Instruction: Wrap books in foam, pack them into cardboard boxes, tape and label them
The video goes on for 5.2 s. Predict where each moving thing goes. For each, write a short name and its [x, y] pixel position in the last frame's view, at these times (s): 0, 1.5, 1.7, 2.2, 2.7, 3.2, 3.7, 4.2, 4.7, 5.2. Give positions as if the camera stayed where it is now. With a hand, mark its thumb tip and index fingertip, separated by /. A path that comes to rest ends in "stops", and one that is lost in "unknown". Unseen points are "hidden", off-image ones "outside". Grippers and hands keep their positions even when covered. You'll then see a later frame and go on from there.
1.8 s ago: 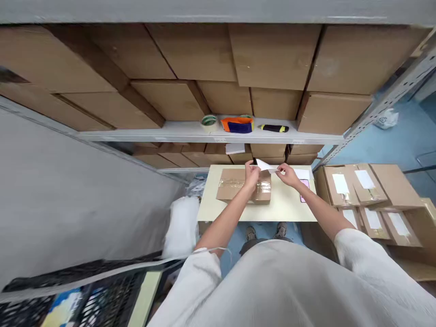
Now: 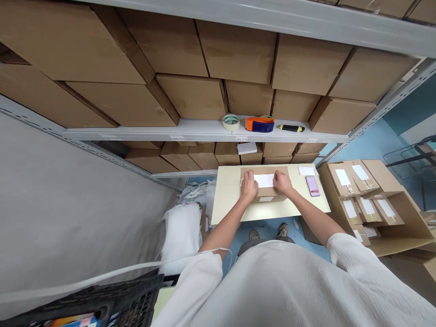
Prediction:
white shipping label: [264, 181] [273, 182] [286, 183] [335, 206] [380, 224] [386, 221] [362, 217] [360, 216] [364, 215] [364, 215]
small taped cardboard box: [264, 183] [273, 184] [286, 185] [335, 211] [381, 228] [385, 223] [362, 220] [360, 218] [365, 218] [365, 218]
left hand: [254, 182]/[255, 173] [260, 190]/[254, 175] [272, 191]/[267, 175] [321, 210]/[317, 191] [364, 221]/[368, 202] [370, 210]/[377, 199] [349, 207]/[355, 200] [349, 208]/[353, 203] [349, 200]/[353, 195] [326, 204]/[327, 195]
right hand: [276, 179]/[274, 177] [292, 190]/[298, 178] [304, 194]/[311, 182] [354, 227]/[362, 217] [397, 252]/[410, 248] [396, 246]/[407, 248] [369, 242]/[377, 240] [365, 240]/[366, 237] [363, 215]/[361, 211] [342, 205]/[337, 200]

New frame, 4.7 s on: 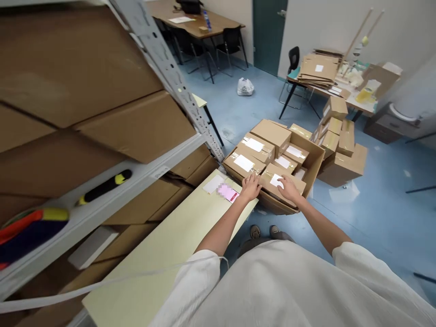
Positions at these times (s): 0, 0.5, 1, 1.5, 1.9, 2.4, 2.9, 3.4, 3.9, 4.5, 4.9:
left hand: [260, 186]/[261, 176] [244, 212]/[239, 201] [216, 271]/[206, 258] outside outside outside outside outside outside unknown
right hand: [278, 186]/[276, 181] [258, 196]/[252, 194] [229, 238]/[223, 238] outside outside outside outside outside unknown

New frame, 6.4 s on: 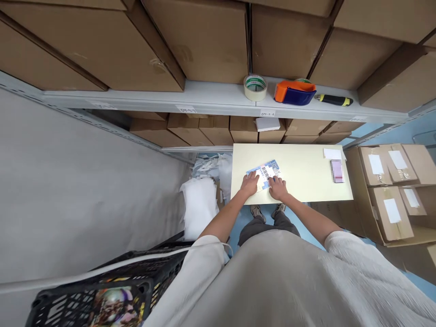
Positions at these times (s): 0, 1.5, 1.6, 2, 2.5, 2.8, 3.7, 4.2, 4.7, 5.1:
blue, white and yellow book: [264, 174] [271, 172] [272, 173] [255, 173] [258, 172] [258, 175] [253, 172] [248, 163] [245, 159] [244, 158]
left hand: [255, 185]/[260, 176] [269, 180]/[268, 175] unknown
right hand: [271, 187]/[270, 177] [275, 172]/[274, 173] [270, 171]/[268, 172] [274, 172]/[271, 169] [270, 180]/[269, 175] [268, 180]/[268, 179] [263, 187]/[260, 183] [259, 188]/[255, 177] [255, 184]/[251, 173] [280, 164]/[277, 157]

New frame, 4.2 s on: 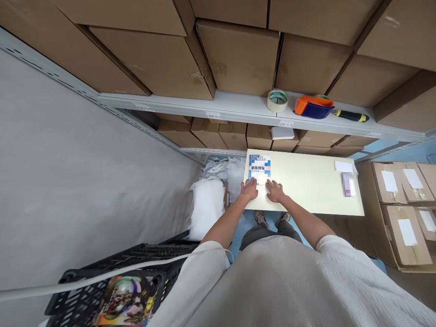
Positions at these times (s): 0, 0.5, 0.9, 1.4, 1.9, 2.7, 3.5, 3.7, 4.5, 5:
black and yellow utility knife: [351, 115] [351, 115] [351, 115] [346, 116] [352, 118] [336, 183] [337, 187] stops
orange and blue tape dispenser: [314, 107] [314, 107] [314, 107] [314, 107] [314, 107] [314, 107] [314, 107] [314, 107] [336, 120] [323, 183]
left hand: [256, 190]/[257, 179] [254, 188]/[255, 175] [265, 186]/[265, 176] [291, 183]/[290, 174] [304, 187]/[304, 181] [308, 196]/[307, 192] [299, 186]/[298, 182] [291, 183]/[291, 179] [288, 186]/[290, 182] [297, 198]/[298, 194]
right hand: [268, 194]/[265, 183] [265, 189]/[262, 178] [292, 172]/[289, 165] [351, 122]/[350, 117] [358, 128]/[356, 122] [335, 189]/[334, 186] [336, 146]/[333, 141] [328, 120]/[326, 111] [338, 137]/[335, 130] [324, 190]/[323, 189]

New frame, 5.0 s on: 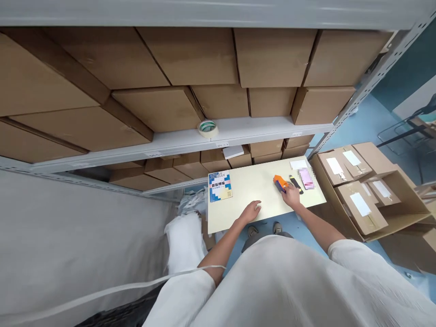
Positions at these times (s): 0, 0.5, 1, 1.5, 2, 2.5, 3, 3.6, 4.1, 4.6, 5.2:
thin white foam sheet: hidden hidden hidden hidden hidden [178, 247] [178, 247] [175, 247] [161, 241] [175, 214] [232, 201]
left hand: [260, 207]/[262, 203] [265, 215]/[266, 211] [261, 210]/[260, 205] [229, 232]/[227, 225] [197, 251]/[196, 242] [187, 234]/[185, 229] [198, 231]/[196, 228] [198, 229]/[197, 227] [186, 224]/[180, 220] [203, 217]/[193, 206] [241, 213]/[239, 203]
right hand: [283, 191]/[284, 190] [286, 195]/[286, 193] [281, 187]/[281, 187] [240, 202]/[239, 202] [196, 227]/[197, 227] [183, 220]/[183, 221] [193, 218]/[193, 218] [187, 216]/[185, 220] [173, 205]/[169, 205] [210, 192]/[209, 185] [265, 199]/[260, 194]

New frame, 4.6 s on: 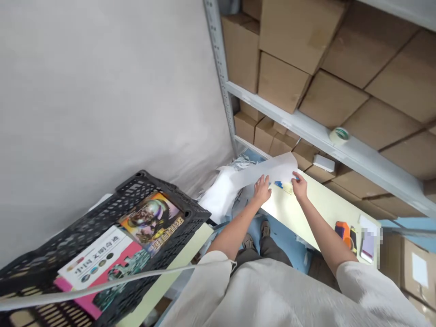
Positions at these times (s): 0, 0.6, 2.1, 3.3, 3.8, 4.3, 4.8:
blue, white and yellow book: [283, 183] [283, 183] hidden [306, 199] [299, 205] stops
thin white foam sheet: [266, 173] [297, 199] [287, 191] [287, 191] [292, 200] [294, 202] [299, 203]
left hand: [269, 190]/[269, 176] [292, 215]/[294, 205] [273, 201]/[282, 193] [281, 203]/[285, 193] [289, 217]/[297, 206] [287, 216]/[295, 205] [287, 210]/[295, 201]
right hand: [291, 179]/[291, 172] [318, 224]/[315, 215] unknown

